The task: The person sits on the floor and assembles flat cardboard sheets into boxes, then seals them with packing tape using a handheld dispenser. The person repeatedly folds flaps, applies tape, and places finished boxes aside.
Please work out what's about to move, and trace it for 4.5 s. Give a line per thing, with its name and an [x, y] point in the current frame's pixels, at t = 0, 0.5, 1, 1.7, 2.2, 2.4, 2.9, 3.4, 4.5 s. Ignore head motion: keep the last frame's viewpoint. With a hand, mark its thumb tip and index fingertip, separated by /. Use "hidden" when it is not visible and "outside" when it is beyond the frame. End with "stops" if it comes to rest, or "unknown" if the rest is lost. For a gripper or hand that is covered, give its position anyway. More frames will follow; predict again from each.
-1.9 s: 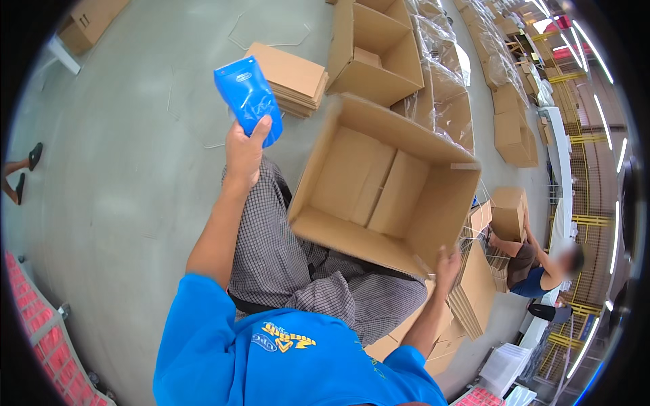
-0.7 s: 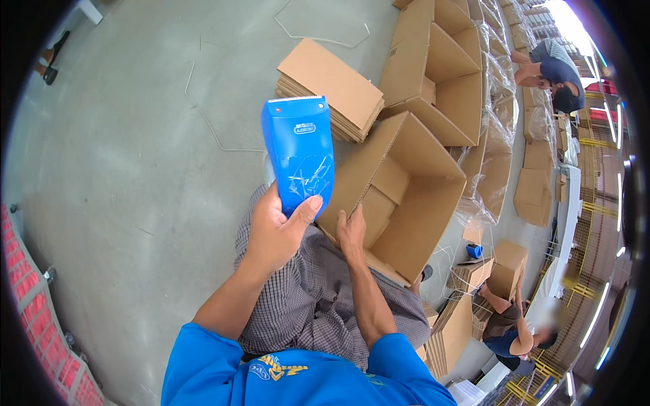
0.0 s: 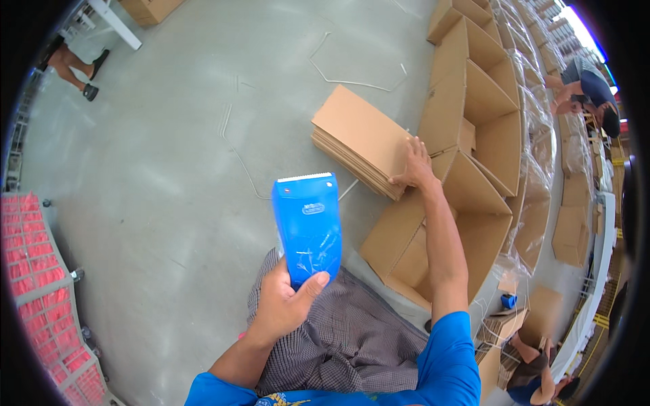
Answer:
blue tape dispenser: [308, 226] [336, 231] [337, 231] [360, 249] [343, 262] [341, 249] [321, 246] [376, 244] [462, 279]
small cardboard insert sheet: [363, 131] [357, 134] [434, 205] [461, 144] stops
left hand: [326, 274]/[320, 254] [347, 278]/[339, 255] [345, 275]/[338, 255] [360, 286]/[360, 255] [347, 280]/[347, 259] [347, 268]/[346, 246] [327, 261]/[326, 247] [377, 263]/[373, 238] [459, 295]/[455, 269]
right hand: [394, 182]/[409, 139] [395, 172]/[418, 133] [466, 264]/[456, 267] [424, 311]/[431, 310] [420, 343]/[420, 336] [425, 349]/[425, 344] [421, 364]/[422, 358] outside outside

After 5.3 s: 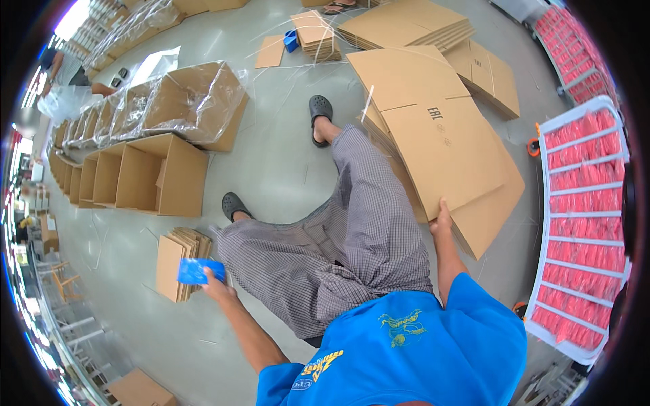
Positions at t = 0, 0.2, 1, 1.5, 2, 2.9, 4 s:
blue tape dispenser: [201, 271] [239, 293] [184, 193] [265, 194] [262, 199] [182, 217] [248, 237]
cardboard box with EAC mark: [427, 124] [425, 103] [181, 149] [280, 166] [291, 150] [257, 160] [278, 195]
left hand: [204, 268]/[206, 267] [250, 290]/[251, 288] [223, 200]/[232, 179] [305, 201]/[297, 204] [299, 201]/[288, 195] [212, 214]/[198, 204] [272, 260]/[273, 246]
right hand: [441, 197]/[437, 199] [462, 170]/[458, 168] [293, 190]/[271, 189] [320, 128]/[318, 135] [305, 113]/[315, 96] [370, 130]/[353, 101] [291, 209]/[274, 196]

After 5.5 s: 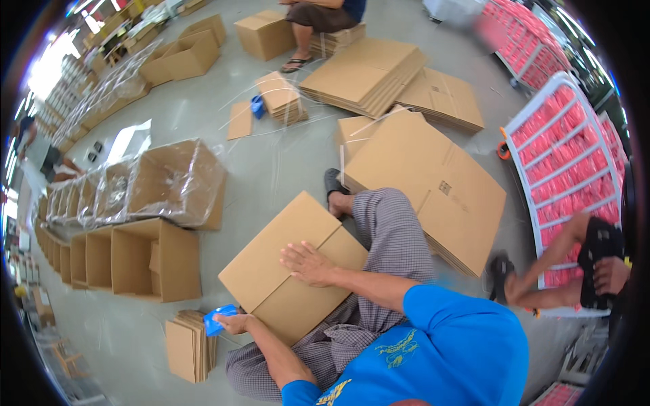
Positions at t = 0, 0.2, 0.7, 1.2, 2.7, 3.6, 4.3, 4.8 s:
blue tape dispenser: [220, 320] [208, 299] [214, 303] [214, 308] [304, 287] stops
cardboard box with EAC mark: [294, 269] [293, 266] [294, 269] [294, 272] [303, 288] [307, 285] [278, 249] [282, 254]
left hand: [213, 315]/[217, 310] [227, 290]/[219, 290] [234, 297]/[229, 298] [235, 299]/[228, 298] [274, 253]/[273, 266] [241, 269]/[235, 269] [247, 287]/[226, 286] [253, 284]/[232, 290]
right hand: [291, 275]/[280, 258] [297, 255]/[291, 238] [322, 217]/[328, 221] [323, 222]/[328, 226] [341, 240]/[339, 237] [334, 230]/[334, 223] [310, 196]/[314, 197] [309, 183]/[312, 183]

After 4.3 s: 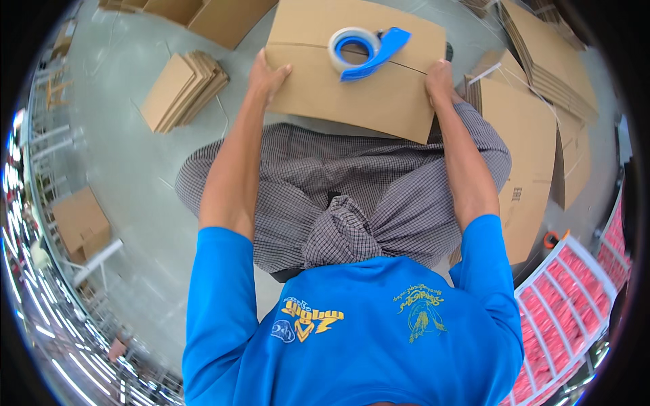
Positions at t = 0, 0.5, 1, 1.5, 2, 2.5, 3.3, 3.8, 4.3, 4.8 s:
blue tape dispenser: [366, 53] [366, 53] [366, 53] [368, 138] [366, 126] [366, 123] [358, 123] [359, 124] [326, 139] [241, 167]
cardboard box with EAC mark: [355, 63] [358, 70] [333, 119] [341, 112] [354, 108] [354, 108] [354, 108] [354, 108] [328, 120] [329, 129]
left hand: [289, 67]/[267, 52] [300, 69]/[270, 59] [281, 147]/[263, 139] [348, 157]/[348, 131] [357, 134]/[355, 120] [368, 123]/[356, 119] [371, 120]/[345, 119] [375, 123]/[349, 117] [344, 135]/[317, 132] [240, 171]/[235, 167]
right hand: [434, 57]/[433, 63] [448, 49]/[447, 53] [412, 84]/[413, 75] [407, 92]/[405, 85] [428, 112]/[410, 109] [392, 106]/[388, 110] [403, 100]/[407, 112] [411, 99]/[418, 104] [408, 75]/[430, 76] [418, 76]/[438, 78]

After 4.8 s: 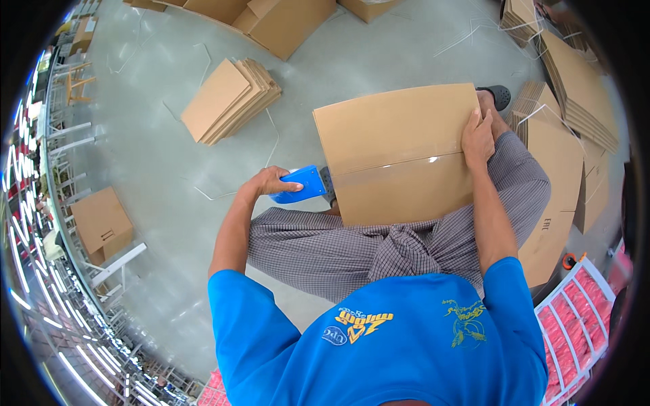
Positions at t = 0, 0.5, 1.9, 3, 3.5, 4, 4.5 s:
blue tape dispenser: [300, 185] [326, 174] [295, 151] [404, 138] [404, 138] [404, 138] [400, 90]
cardboard box with EAC mark: [400, 157] [386, 156] [407, 145] [404, 134] [401, 124] [400, 111] [394, 90]
left hand: [299, 189]/[290, 184] [322, 180]/[317, 170] [295, 147]/[286, 153] [313, 139]/[336, 131] [271, 126]/[269, 125] [336, 80]/[336, 91] [429, 115]/[417, 83]
right hand: [475, 111]/[489, 113] [343, 145]/[348, 117] [340, 164]/[335, 136] [465, 92]/[468, 94] [500, 118]/[499, 116] [453, 119]/[449, 118] [423, 162]/[453, 142]

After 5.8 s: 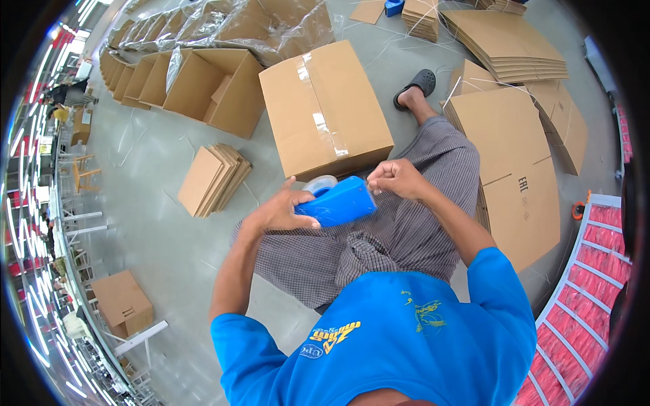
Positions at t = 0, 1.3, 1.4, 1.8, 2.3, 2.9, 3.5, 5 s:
blue tape dispenser: [335, 201] [279, 188] [280, 188] [279, 186] [282, 185] [236, 208] [274, 194] [311, 102]
left hand: [316, 225]/[312, 208] [277, 187]/[261, 189] [277, 187]/[265, 187] [276, 185]/[263, 185] [282, 179]/[269, 180] [233, 204]/[222, 208] [277, 184]/[263, 188] [299, 171]/[298, 170]
right hand: [374, 181]/[373, 180] [402, 165]/[409, 160] [403, 150]/[405, 150] [379, 141]/[387, 148] [372, 119]/[388, 109] [374, 117]/[390, 111] [371, 116]/[388, 109] [401, 144]/[405, 140]

